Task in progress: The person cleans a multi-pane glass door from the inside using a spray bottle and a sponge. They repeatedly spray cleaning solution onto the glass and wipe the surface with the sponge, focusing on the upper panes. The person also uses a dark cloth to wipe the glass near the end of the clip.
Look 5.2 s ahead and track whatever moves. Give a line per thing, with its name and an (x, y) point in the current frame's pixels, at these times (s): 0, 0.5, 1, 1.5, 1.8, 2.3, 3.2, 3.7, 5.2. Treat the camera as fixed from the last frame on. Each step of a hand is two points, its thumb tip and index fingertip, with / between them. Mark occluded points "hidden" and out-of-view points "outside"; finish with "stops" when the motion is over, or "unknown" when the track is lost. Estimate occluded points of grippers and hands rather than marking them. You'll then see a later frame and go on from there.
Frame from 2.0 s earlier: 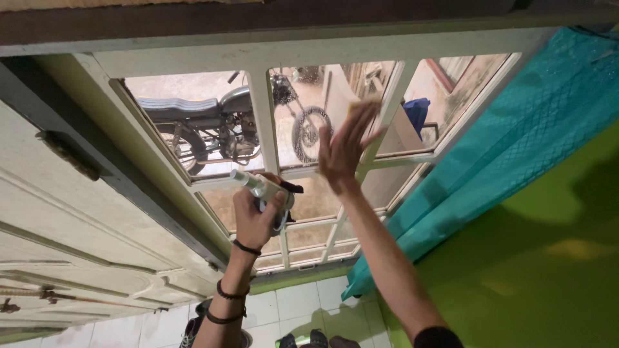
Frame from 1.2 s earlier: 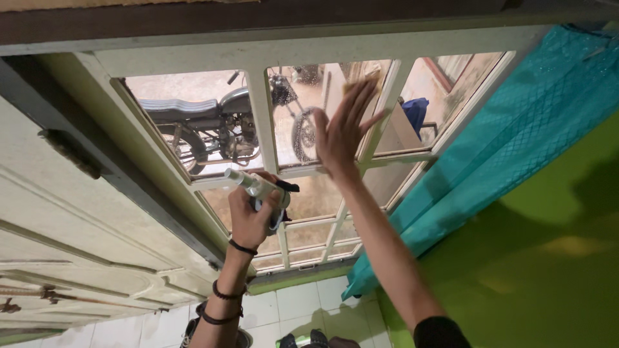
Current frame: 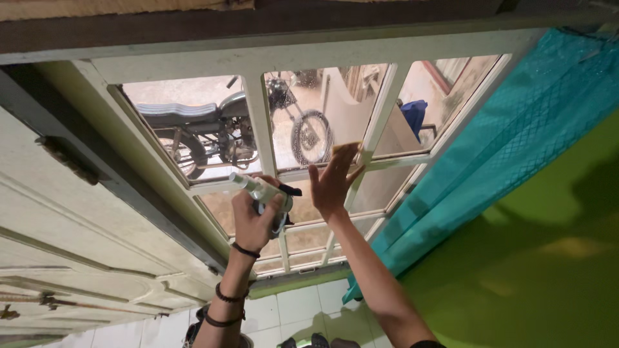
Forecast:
white spray bottle with black trim: (268, 196) (268, 193) (269, 193) (267, 196) (269, 194) (262, 198) (238, 201) (230, 205) (240, 200)
yellow sponge: (346, 150) (367, 77) (343, 154) (348, 109) (347, 149) (312, 121) (321, 89) (312, 88) (293, 107)
left hand: (279, 196)/(277, 186) (280, 194)/(277, 184) (281, 194)/(278, 185) (278, 196)/(275, 187) (281, 196)/(278, 186) (273, 199)/(271, 189) (248, 200)/(245, 191) (241, 205)/(238, 195) (250, 200)/(249, 191)
right hand: (312, 166)/(346, 145) (322, 103)/(366, 76) (307, 164)/(343, 147) (311, 136)/(351, 105) (312, 162)/(347, 144) (280, 152)/(309, 118) (283, 119)/(319, 83) (279, 125)/(312, 85) (269, 149)/(288, 105)

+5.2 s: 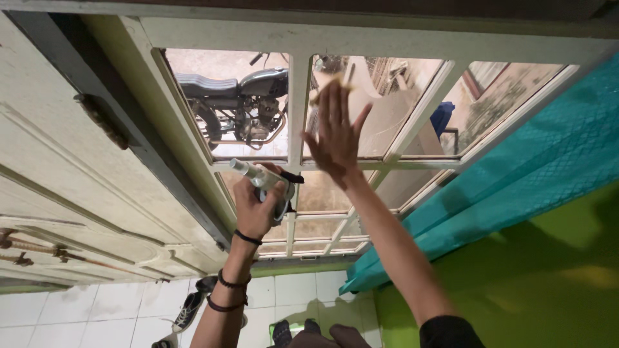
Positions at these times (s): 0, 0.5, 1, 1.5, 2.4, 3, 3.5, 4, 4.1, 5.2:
white spray bottle with black trim: (269, 182) (273, 180) (275, 182) (281, 179) (286, 181) (285, 180) (297, 182) (293, 182) stops
yellow sponge: (332, 92) (343, 96) (330, 152) (356, 92) (363, 128) (411, 72) (370, 155) (418, 71) (408, 87) (375, 136)
left hand: (279, 183)/(279, 174) (284, 182)/(282, 173) (286, 184)/(285, 174) (292, 181)/(290, 171) (298, 182)/(297, 173) (298, 181)/(295, 174) (308, 185)/(305, 175) (304, 183)/(302, 173) stops
right hand: (302, 133)/(327, 89) (315, 131)/(340, 92) (308, 177)/(328, 147) (324, 128)/(355, 90) (328, 148)/(359, 120) (361, 102)/(409, 75) (333, 166)/(369, 152) (367, 93)/(416, 71) (361, 106)/(408, 84) (337, 147)/(376, 131)

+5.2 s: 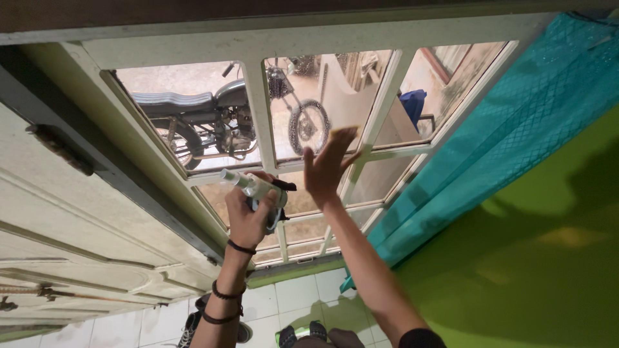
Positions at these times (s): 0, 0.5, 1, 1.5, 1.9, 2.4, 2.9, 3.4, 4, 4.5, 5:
white spray bottle with black trim: (261, 190) (259, 189) (258, 193) (249, 192) (244, 191) (248, 192) (240, 192) (238, 191) (250, 188) (253, 188) (248, 188)
yellow sponge: (343, 133) (372, 70) (339, 147) (317, 66) (311, 69) (311, 69) (346, 72) (356, 91) (357, 82) (353, 88) (330, 103)
left hand: (273, 191)/(270, 181) (270, 191)/(267, 180) (269, 192)/(267, 183) (260, 192)/(257, 183) (254, 191)/(252, 180) (260, 191)/(258, 184) (250, 192)/(248, 184) (249, 190)/(247, 181) (261, 189)/(258, 179) (265, 190)/(262, 179) (259, 187)/(256, 180)
right hand: (308, 148)/(345, 129) (325, 95)/(370, 71) (303, 157)/(340, 142) (270, 99)/(316, 59) (277, 113)/(308, 71) (265, 112)/(301, 66) (300, 104)/(341, 68) (318, 123)/(353, 87) (318, 121)/(356, 82) (314, 126)/(348, 88) (297, 139)/(325, 103)

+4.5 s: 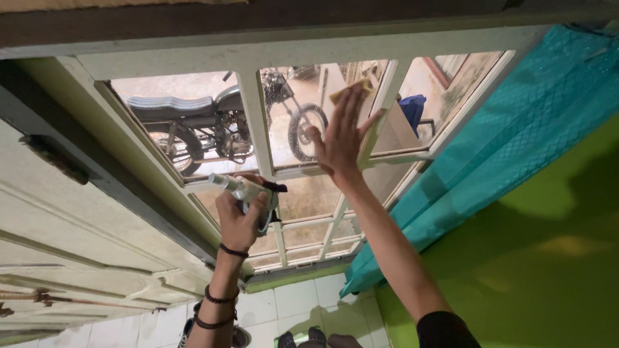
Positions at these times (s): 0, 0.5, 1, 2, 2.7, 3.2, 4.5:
white spray bottle with black trim: (251, 192) (246, 193) (239, 195) (236, 195) (240, 195) (246, 195) (252, 194)
yellow sponge: (351, 93) (328, 108) (312, 113) (299, 115) (297, 156) (301, 154) (323, 145)
left hand: (263, 194)/(260, 184) (257, 192)/(255, 184) (249, 195)/(247, 185) (246, 196)/(243, 183) (250, 195)/(248, 186) (256, 195)/(255, 185) (262, 194)/(260, 186)
right hand: (313, 131)/(347, 93) (296, 143)/(324, 107) (280, 149)/(307, 113) (275, 153)/(293, 117) (283, 181)/(297, 147) (283, 180)/(300, 147) (293, 168)/(324, 144)

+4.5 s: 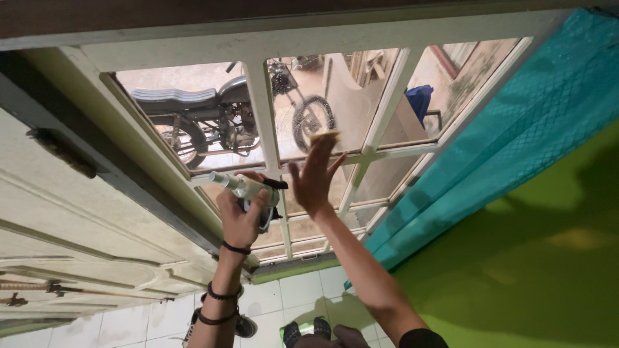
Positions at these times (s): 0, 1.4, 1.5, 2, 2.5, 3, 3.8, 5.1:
white spray bottle with black trim: (253, 190) (236, 195) (235, 195) (233, 195) (234, 195) (233, 196) (232, 191) (240, 190)
yellow sponge: (325, 139) (300, 139) (295, 155) (303, 142) (297, 134) (295, 127) (347, 74) (334, 95)
left hand: (263, 191)/(261, 182) (247, 194)/(243, 185) (247, 194)/(243, 185) (245, 195)/(241, 185) (247, 194)/(243, 184) (244, 195)/(241, 185) (244, 191)/(241, 180) (252, 189)/(250, 182)
right hand: (294, 163)/(326, 138) (272, 169)/(299, 140) (271, 179)/(294, 149) (277, 165)/(305, 135) (272, 161)/(296, 128) (268, 159)/(291, 122) (303, 110)/(340, 73) (297, 126)/(333, 89)

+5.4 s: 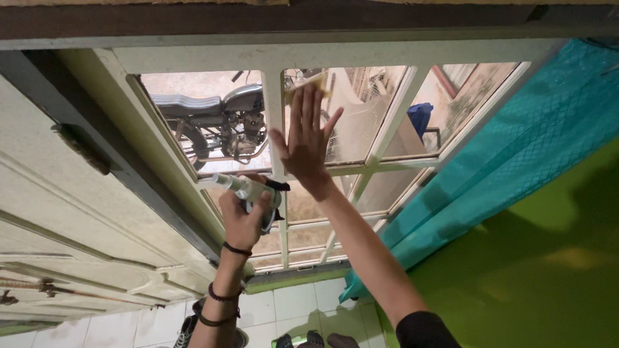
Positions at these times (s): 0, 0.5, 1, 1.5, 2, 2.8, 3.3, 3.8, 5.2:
white spray bottle with black trim: (254, 192) (250, 195) (249, 196) (257, 194) (266, 192) (273, 196) (272, 197) (272, 199) (270, 205)
yellow sponge: (307, 90) (307, 93) (314, 104) (357, 114) (367, 132) (380, 106) (350, 155) (381, 92) (355, 158)
left hand: (267, 193)/(263, 184) (261, 196)/(258, 186) (261, 196)/(258, 187) (268, 194)/(265, 185) (276, 194)/(275, 185) (283, 196)/(281, 188) (281, 198)/(279, 189) (281, 200)/(280, 189) (279, 202)/(276, 191)
right hand: (277, 131)/(306, 91) (275, 130)/(305, 91) (286, 133)/(314, 97) (319, 138)/(357, 106) (333, 151)/(368, 124) (343, 130)/(381, 101) (320, 173)/(348, 152) (343, 120)/(377, 89) (323, 179)/(352, 157)

